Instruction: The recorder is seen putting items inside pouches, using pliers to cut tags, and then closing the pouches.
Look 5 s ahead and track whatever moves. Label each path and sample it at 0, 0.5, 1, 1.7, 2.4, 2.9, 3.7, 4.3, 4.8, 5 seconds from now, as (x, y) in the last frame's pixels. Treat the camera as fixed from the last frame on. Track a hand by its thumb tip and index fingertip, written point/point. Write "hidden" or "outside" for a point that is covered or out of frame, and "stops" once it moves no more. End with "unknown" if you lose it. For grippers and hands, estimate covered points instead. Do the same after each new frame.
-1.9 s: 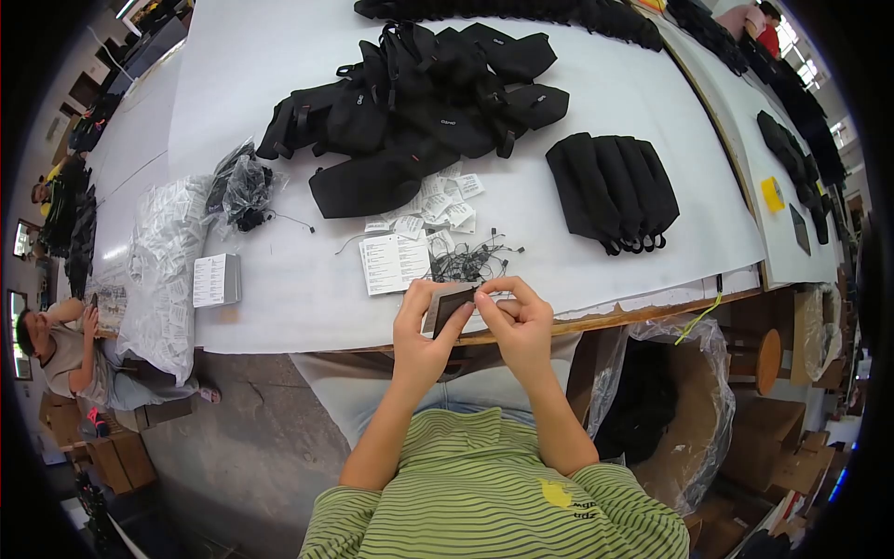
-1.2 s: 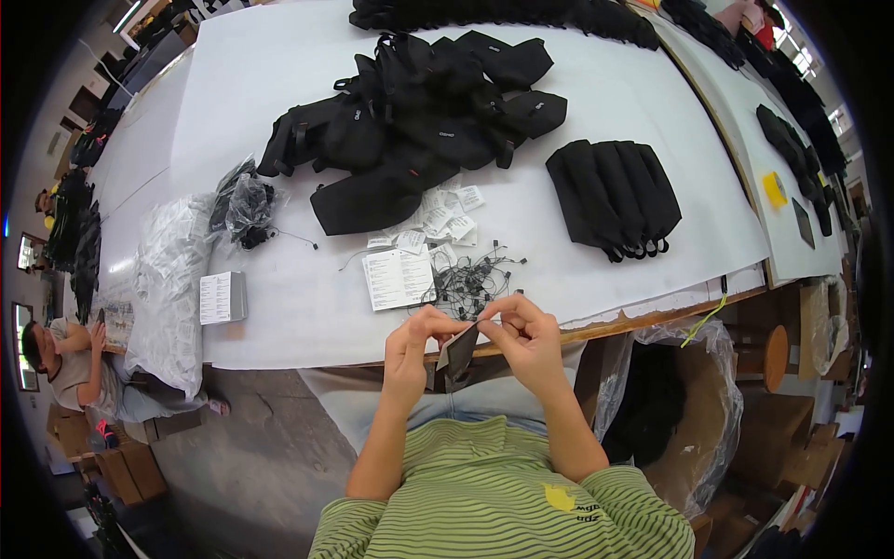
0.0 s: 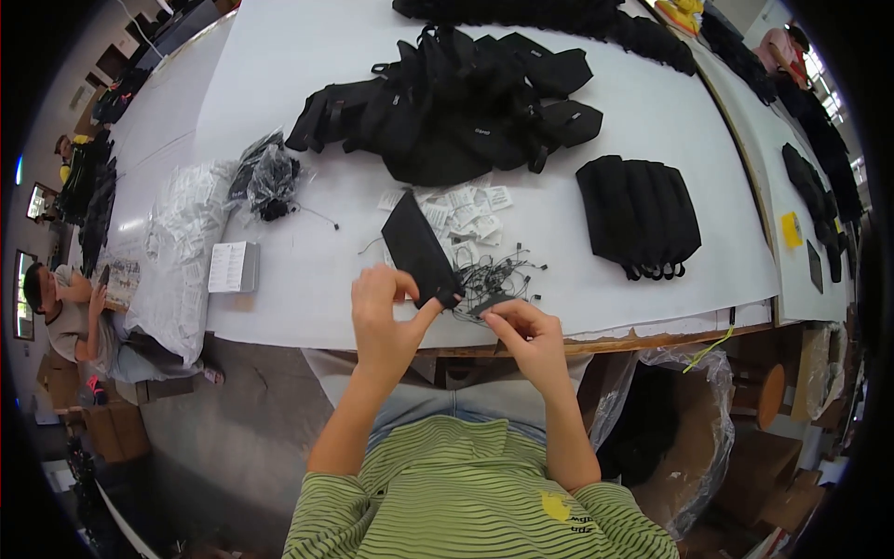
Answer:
black zip pouch: (419, 252) (404, 274) (419, 277) (419, 277) (419, 277) (419, 277) (436, 271) (436, 254) (427, 263) (397, 263)
black and white hang tag: (487, 305) hidden hidden (462, 335) (459, 372) (472, 340) (518, 311) (508, 315) (569, 298) (580, 295)
black tag string: (478, 317) (430, 334) (431, 338) (457, 355) (454, 369) (493, 340) (541, 310) (534, 310) (563, 264) (542, 264)
left hand: (429, 297)/(421, 289) (416, 348)/(413, 334) (399, 344)/(396, 339) (449, 362)/(445, 357) (457, 377)/(443, 355) (468, 320)/(475, 307) (422, 286)/(419, 270) (415, 263)/(412, 254) (410, 275)/(403, 263) (385, 267)/(375, 258)
right hand: (487, 321)/(488, 318) (432, 351)/(431, 341) (452, 343)/(450, 332) (480, 338)/(483, 340) (461, 372)/(472, 374) (501, 341)/(507, 345) (572, 315)/(575, 328) (547, 333)/(559, 316) (533, 308)/(558, 273) (560, 303)/(578, 271)

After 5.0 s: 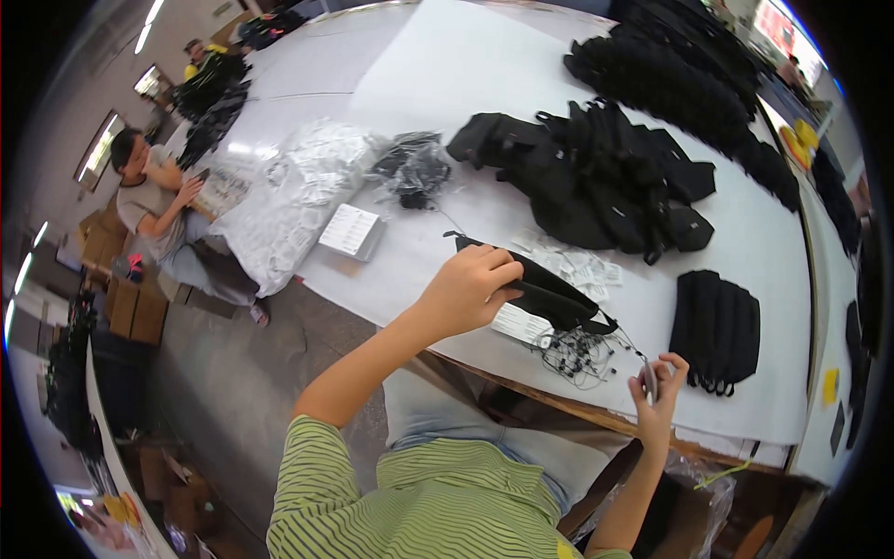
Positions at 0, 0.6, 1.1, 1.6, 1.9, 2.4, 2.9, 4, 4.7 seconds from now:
black zip pouch: (538, 291) (554, 439) (546, 461) (533, 418) (514, 435) (582, 361) (590, 337) (574, 327) (607, 377)
black and white hang tag: (650, 380) (667, 358) (615, 384) hidden hidden hidden hidden hidden hidden
black tag string: (630, 342) (628, 408) hidden hidden hidden hidden hidden hidden hidden
left hand: (514, 291)/(511, 279) (516, 459)/(509, 439) (521, 476)/(518, 461) (517, 428)/(525, 419) (559, 286)/(555, 272) (536, 264)/(531, 252) (579, 302)/(579, 291) (569, 336)/(567, 315) (588, 395)/(595, 361)
right hand: (631, 381)/(656, 359) (680, 352)/(666, 353) (624, 376)/(622, 376) (537, 429)/(541, 422) (525, 463)/(540, 453) (591, 399)/(605, 391) (587, 370)/(598, 363) (643, 368)/(628, 371) (644, 361)/(660, 353)

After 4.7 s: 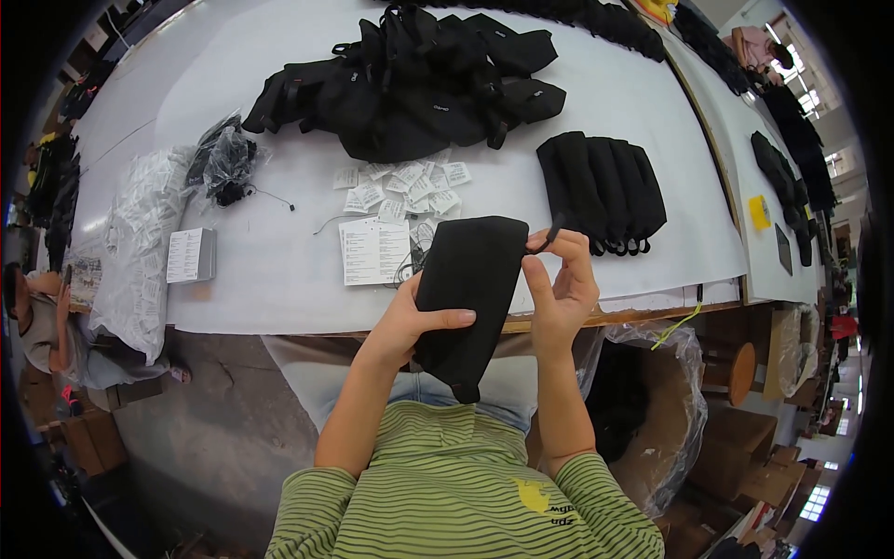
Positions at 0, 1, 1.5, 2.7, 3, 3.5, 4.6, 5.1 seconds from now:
black zip pouch: (468, 300) (402, 270) (446, 300) (408, 269) (414, 261) (453, 298) (653, 198) (655, 189)
left hand: (472, 318)/(469, 276) (400, 268)/(408, 253) (444, 306)/(443, 264) (405, 263)/(407, 246) (384, 254)/(409, 246) (402, 298)/(401, 259) (345, 238)/(317, 220) (350, 245)/(327, 226)
right hand: (519, 258)/(535, 242) (440, 346)/(442, 334) (496, 253)/(502, 245) (439, 352)/(446, 339) (449, 334)/(413, 298) (507, 290)/(501, 262) (664, 208)/(665, 207) (644, 203)/(651, 190)

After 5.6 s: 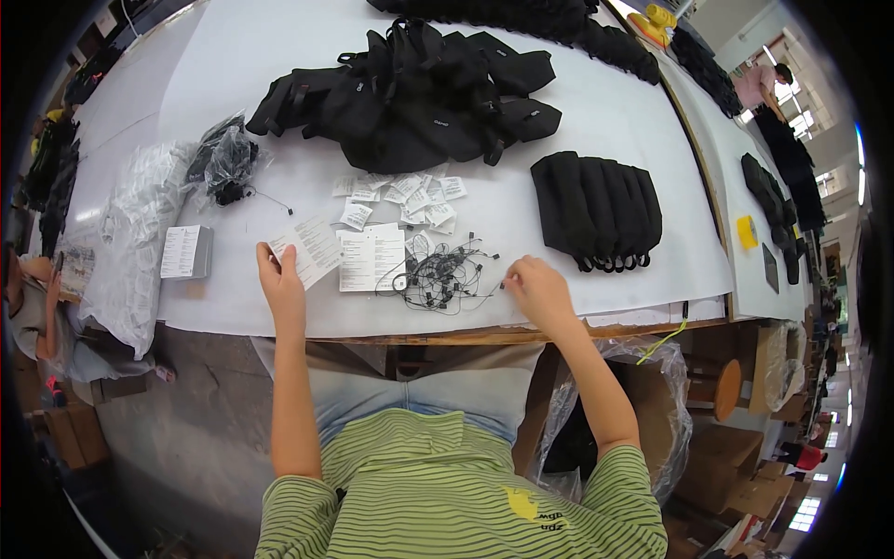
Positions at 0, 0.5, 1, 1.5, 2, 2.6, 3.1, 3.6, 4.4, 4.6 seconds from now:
black and white hang tag: (306, 253) (280, 270) (319, 284) (378, 315) (397, 314) (399, 322) (404, 356) (449, 306) (454, 332) (444, 348)
black tag string: (496, 288) (487, 291) (493, 270) (439, 300) (432, 300) (429, 306) (422, 328) (448, 311) (466, 355) (458, 364)
black zip pouch: hidden hidden hidden hidden hidden hidden hidden hidden (385, 174) (385, 248)
black zip pouch: hidden hidden hidden hidden hidden hidden hidden hidden (358, 223) (435, 216)
left hand: (287, 242)/(284, 247) (291, 257)/(288, 262) (345, 286)/(324, 271) (408, 311)/(407, 294) (417, 316)/(414, 297) (412, 319)/(413, 303) (416, 330)/(419, 324) (430, 246)/(423, 231) (313, 197)/(318, 199) (353, 214)/(348, 208)
right hand: (510, 282)/(514, 279) (496, 293)/(500, 287) (497, 279)/(506, 278) (457, 303)/(457, 283) (433, 313)/(443, 286) (437, 310)/(442, 293) (425, 332)/(430, 323) (451, 314)/(452, 314) (467, 341)/(465, 338) (456, 357)/(454, 354)

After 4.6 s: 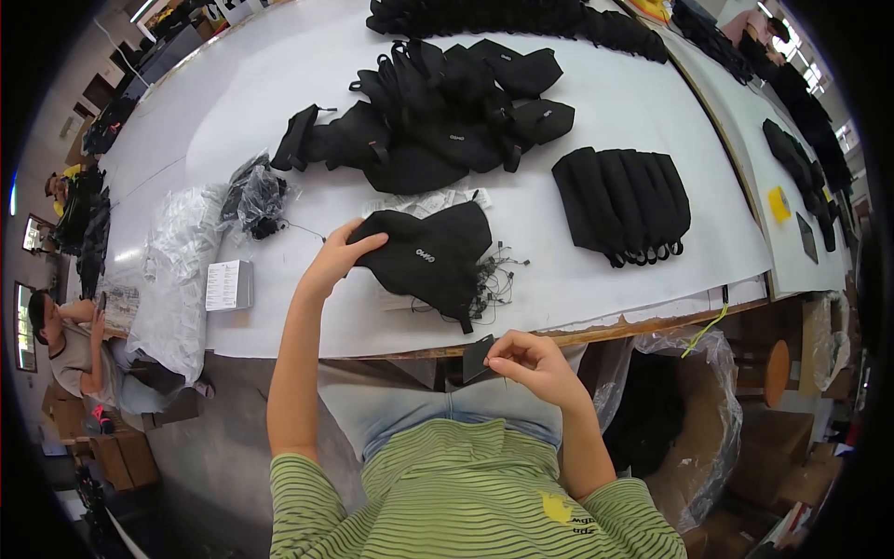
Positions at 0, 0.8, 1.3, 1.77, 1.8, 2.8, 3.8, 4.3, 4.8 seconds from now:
black and white hang tag: (478, 358) hidden hidden (467, 309) (465, 308) (464, 335) (463, 352) stops
black tag string: (494, 372) (464, 321) (443, 321) (449, 326) (449, 327) (457, 356) (482, 377) (481, 369) (480, 361)
black zip pouch: (419, 266) (413, 261) (409, 258) (407, 260) (407, 260) (407, 260) (415, 281) (409, 295) (408, 297)
left hand: (385, 236)/(381, 231) (451, 330)/(439, 324) (434, 325)/(429, 320) (433, 334)/(431, 331) (438, 335)/(435, 332) (456, 364)/(443, 356) (406, 297)/(407, 274) (398, 316)/(405, 299) (397, 319)/(403, 306)
right hand: (492, 366)/(491, 362) (470, 319)/(473, 315) (455, 329)/(455, 322) (492, 316)/(498, 308) (491, 317)/(497, 308) (462, 351)/(466, 352) (452, 275)/(453, 271) (446, 297)/(451, 293) (443, 311)/(448, 307)

